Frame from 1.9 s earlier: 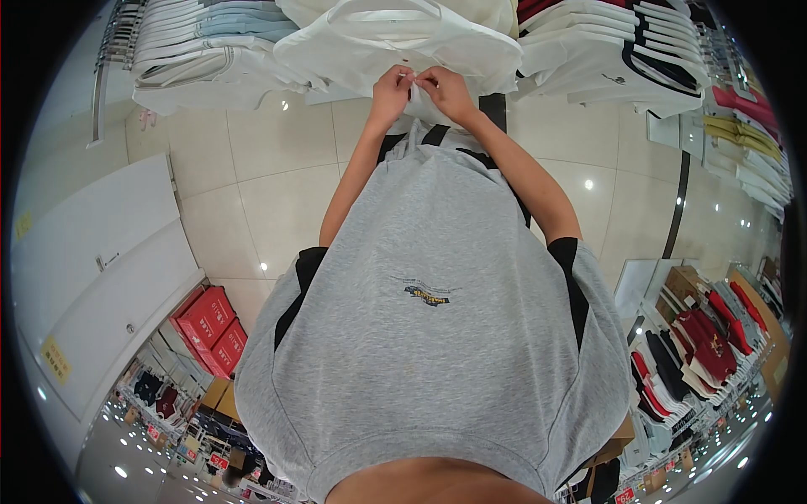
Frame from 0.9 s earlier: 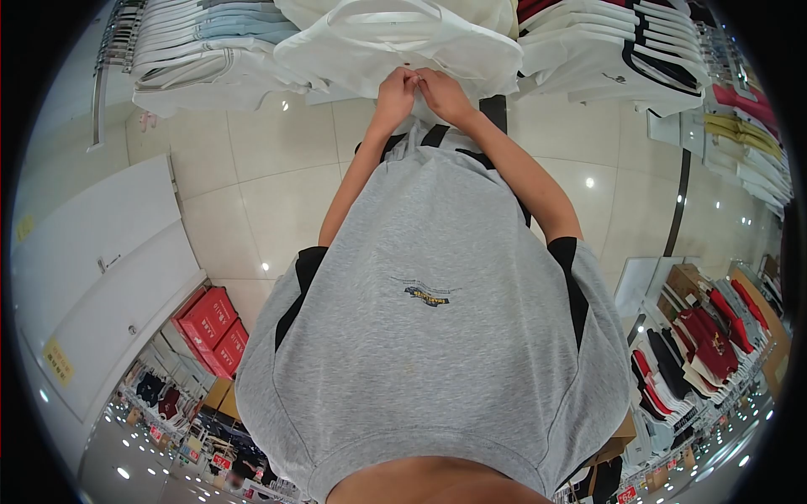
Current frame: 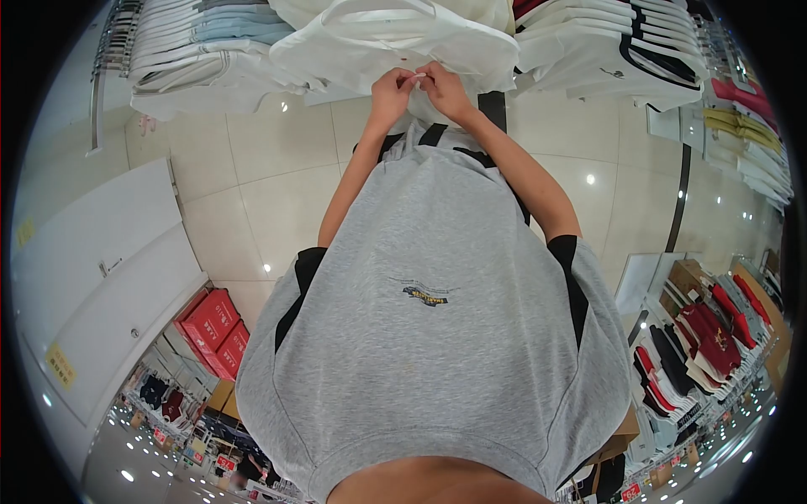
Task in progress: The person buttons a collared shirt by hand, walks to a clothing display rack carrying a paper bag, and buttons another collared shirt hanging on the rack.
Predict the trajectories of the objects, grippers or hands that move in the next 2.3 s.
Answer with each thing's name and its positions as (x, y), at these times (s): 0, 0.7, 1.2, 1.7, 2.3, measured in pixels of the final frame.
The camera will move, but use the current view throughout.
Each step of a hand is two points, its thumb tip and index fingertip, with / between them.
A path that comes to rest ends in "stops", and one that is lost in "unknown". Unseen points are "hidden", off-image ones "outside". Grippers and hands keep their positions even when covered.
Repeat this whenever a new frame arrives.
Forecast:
left hand: (416, 78)/(412, 76) (417, 82)/(414, 77) (413, 82)/(407, 76) (427, 102)/(424, 98) (496, 111)/(493, 101)
right hand: (422, 79)/(422, 71) (423, 86)/(421, 66) (429, 82)/(426, 73) (452, 90)/(449, 85) (547, 156)/(549, 154)

